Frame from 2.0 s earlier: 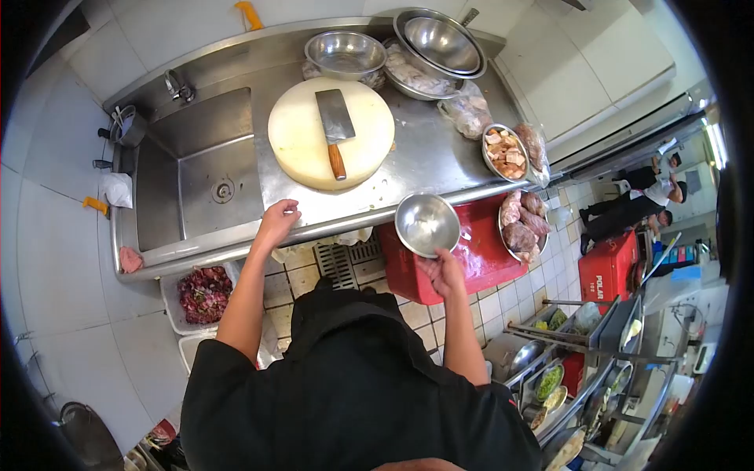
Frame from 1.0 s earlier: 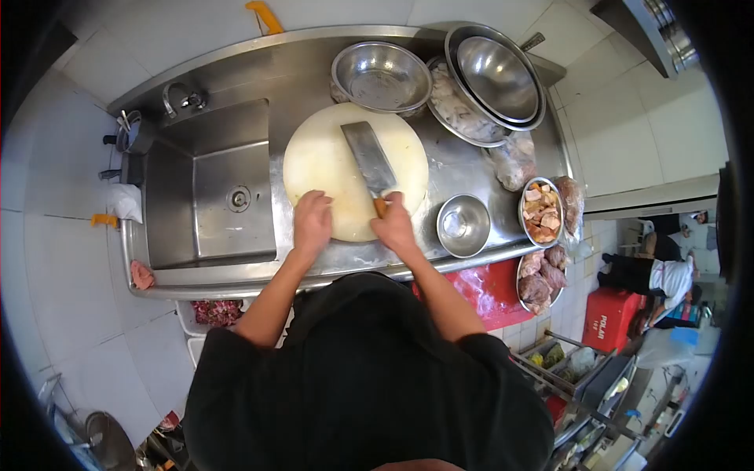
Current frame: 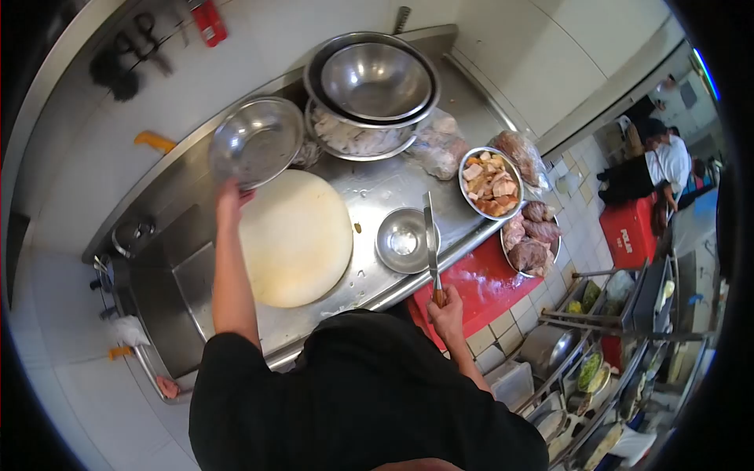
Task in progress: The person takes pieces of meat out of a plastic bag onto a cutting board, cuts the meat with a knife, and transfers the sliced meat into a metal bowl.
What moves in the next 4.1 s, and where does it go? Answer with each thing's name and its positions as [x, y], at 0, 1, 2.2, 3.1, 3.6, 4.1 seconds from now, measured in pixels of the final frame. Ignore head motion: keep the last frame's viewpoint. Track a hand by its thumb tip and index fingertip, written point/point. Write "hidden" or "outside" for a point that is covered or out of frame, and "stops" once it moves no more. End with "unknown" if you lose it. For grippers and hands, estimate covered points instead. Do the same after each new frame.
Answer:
cleaver with wooden handle: [431, 241] [496, 258] [471, 237] [484, 233] [472, 213] [448, 203]
wide steel basin: [257, 141] [373, 81] stops
clear plastic bag: [438, 144] [442, 143] [422, 172] [311, 215] stops
left hand: [237, 177]/[243, 178] [421, 168]/[427, 147] [380, 189]/[380, 184] [247, 162]/[255, 166] [261, 226]/[246, 216] [319, 242]/[321, 236]
right hand: [427, 300]/[434, 290] [472, 299]/[481, 296] [442, 264]/[454, 259] [447, 262]/[457, 256] [442, 251]/[456, 248] [456, 248]/[467, 240]

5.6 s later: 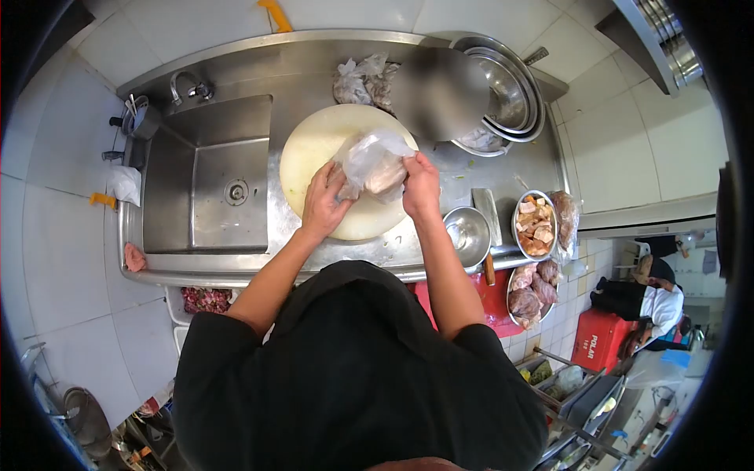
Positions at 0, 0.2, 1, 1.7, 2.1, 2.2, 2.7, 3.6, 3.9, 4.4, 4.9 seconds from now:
clear plastic bag: [372, 164] [379, 148] [378, 142] [386, 131] [381, 154] [372, 157] [379, 112] [411, 82] [443, 109] [540, 165] [513, 177]
square pork chunk: hidden hidden hidden hidden hidden hidden [370, 198] [370, 198] [370, 198] [368, 195] [360, 148]
oblong pork chunk: hidden hidden hidden hidden hidden hidden hidden [377, 165] [377, 165] [371, 159] [357, 130]
left hand: [351, 198]/[345, 174] [344, 164]/[343, 158] [346, 117]/[342, 117] [363, 87]/[367, 87] [338, 166]/[336, 152] [319, 163]/[321, 167] [369, 53]/[361, 76] outside [478, 127]/[473, 139] [367, 210]/[369, 167] [361, 170]/[362, 141]
right hand: [403, 154]/[396, 150] [406, 148]/[401, 152] [420, 143]/[415, 155] [430, 116]/[423, 127] [437, 151]/[426, 151] [427, 156]/[414, 154] [409, 161]/[393, 161] [440, 144]/[442, 135] [415, 149]/[414, 131] [548, 182]/[547, 170] [522, 205]/[525, 207]

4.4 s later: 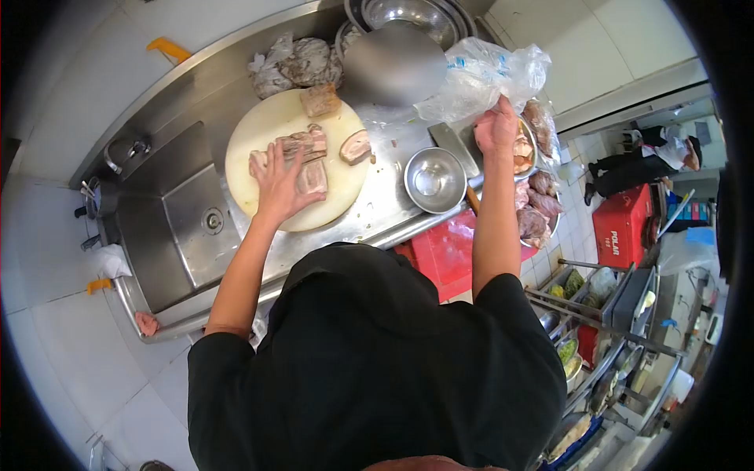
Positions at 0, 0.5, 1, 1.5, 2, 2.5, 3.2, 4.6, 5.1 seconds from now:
cleaver with wooden handle: [455, 151] [455, 151] [457, 154] [450, 170] [402, 161] [387, 159] [390, 178] [468, 160] [456, 139]
clear plastic bag: [483, 79] [463, 97] stops
pork chunk with brown skin: [258, 161] [258, 161] [258, 161] [258, 161] [258, 161] [258, 161] [277, 167] [269, 173] [269, 173]
square pork chunk: [311, 179] [290, 136] [290, 141] stops
oblong pork chunk: [302, 142] [281, 120] [277, 113] stops
rounded pink pork chunk: [356, 147] [356, 147] [356, 147] [350, 162] [344, 162] [347, 145] [340, 146] stops
left hand: [320, 192]/[304, 151] [301, 155]/[291, 127] [319, 157]/[308, 125] [349, 174]/[350, 149] [356, 171]/[344, 152] [354, 146]/[339, 123] [287, 178]/[261, 157] [343, 171]/[328, 141] [343, 169]/[328, 141]
right hand: [498, 93]/[494, 81] [484, 126]/[489, 127] [469, 205]/[475, 197] [457, 217]/[460, 217] [415, 221]/[418, 217] [404, 221]/[406, 216] [439, 220]/[434, 212] [474, 205]/[478, 195] [466, 179]/[472, 170]

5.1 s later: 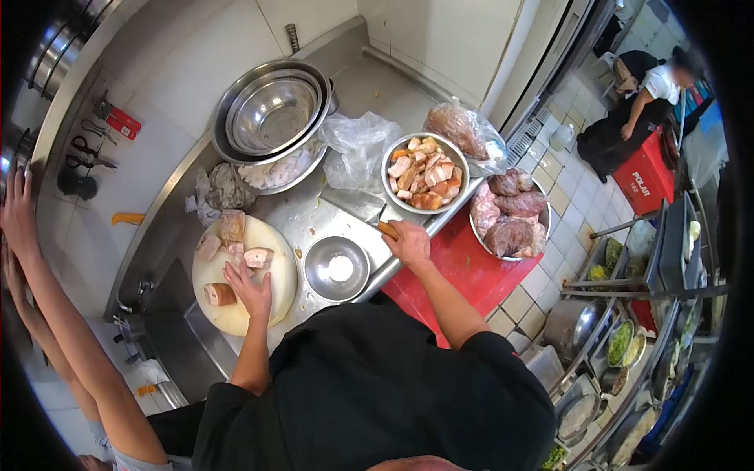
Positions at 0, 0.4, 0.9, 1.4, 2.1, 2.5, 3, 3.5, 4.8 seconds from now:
cleaver with wooden handle: [355, 205] [352, 201] [355, 203] [355, 203] [354, 202] [352, 201] [350, 203] [350, 200] [256, 292]
left hand: [267, 276]/[243, 260] [266, 274]/[242, 261] [264, 273]/[240, 260] [264, 272]/[240, 260] [263, 272]/[240, 260] [263, 274]/[240, 261] [262, 272]/[241, 260] [263, 273]/[241, 260] [214, 307]/[204, 297]
right hand: [385, 239]/[391, 225] [383, 237]/[389, 223] [385, 237]/[392, 224] [385, 237]/[393, 225] [384, 236]/[393, 225] [384, 236]/[394, 228] [382, 235]/[392, 227] [387, 234]/[392, 222] [287, 323]/[291, 305]

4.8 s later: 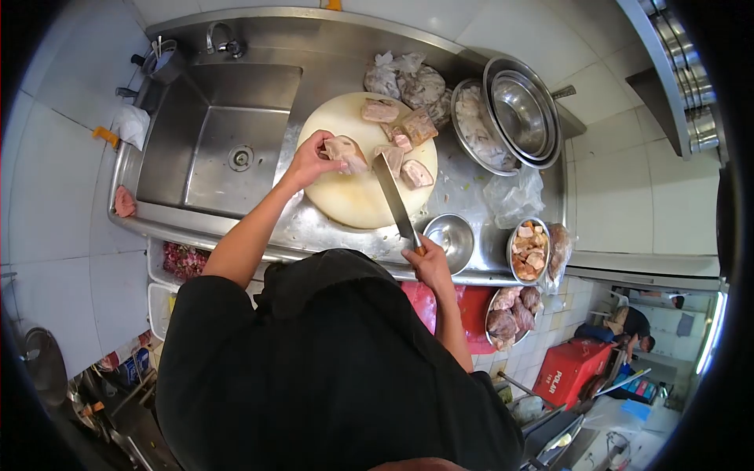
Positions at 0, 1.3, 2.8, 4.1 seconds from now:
cleaver with wooden handle: [394, 198] [366, 199] [369, 175] [385, 205]
pork chunk with brown skin: [344, 153] [358, 192] [360, 190] [339, 178]
slice of pork skin: hidden hidden [380, 181] [404, 194]
left hand: [346, 165]/[338, 143] [359, 208]/[355, 180] [362, 205]/[358, 183] [330, 194]/[326, 170]
right hand: [401, 252]/[407, 238] [386, 248]/[394, 238] [387, 216]/[387, 221] [401, 241]/[403, 239]

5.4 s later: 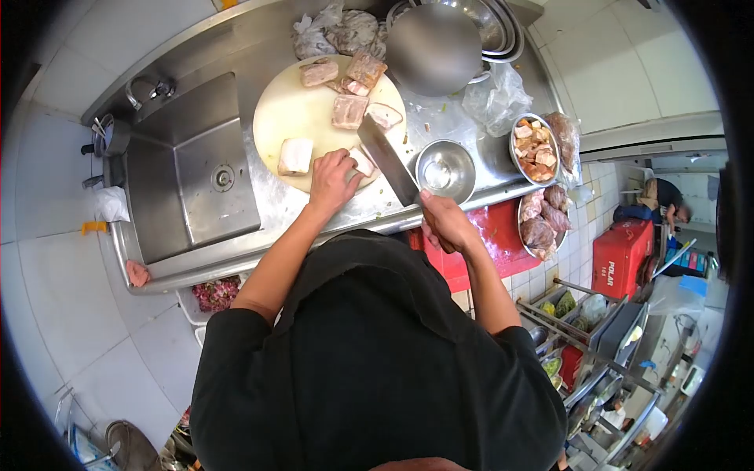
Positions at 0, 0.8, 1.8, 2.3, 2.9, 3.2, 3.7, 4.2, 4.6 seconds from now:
cleaver with wooden handle: [388, 160] [516, 211] [515, 201] [370, 183] [335, 181] [328, 178] [326, 154] [331, 186] [388, 192]
pork chunk with brown skin: [296, 157] [296, 157] [296, 157] [287, 155] [316, 163] [319, 163] [318, 163] [293, 167] [287, 160]
slice of pork skin: [362, 161] [457, 142] [519, 146] stops
left hand: [357, 179]/[354, 163] [450, 157]/[451, 141] [439, 163]/[449, 150] [299, 176]/[286, 137] [310, 174]/[307, 149] [311, 175]/[312, 150] [317, 178]/[315, 147] [296, 188]/[284, 147] [332, 167]/[337, 160]
right hand: [423, 191]/[428, 223] [517, 244]/[497, 258] [501, 242]/[498, 246] [379, 235]/[382, 226] [353, 222]/[350, 223] [344, 222]/[344, 222] [342, 196]/[335, 218] [344, 231]/[359, 224] [391, 246]/[397, 238]

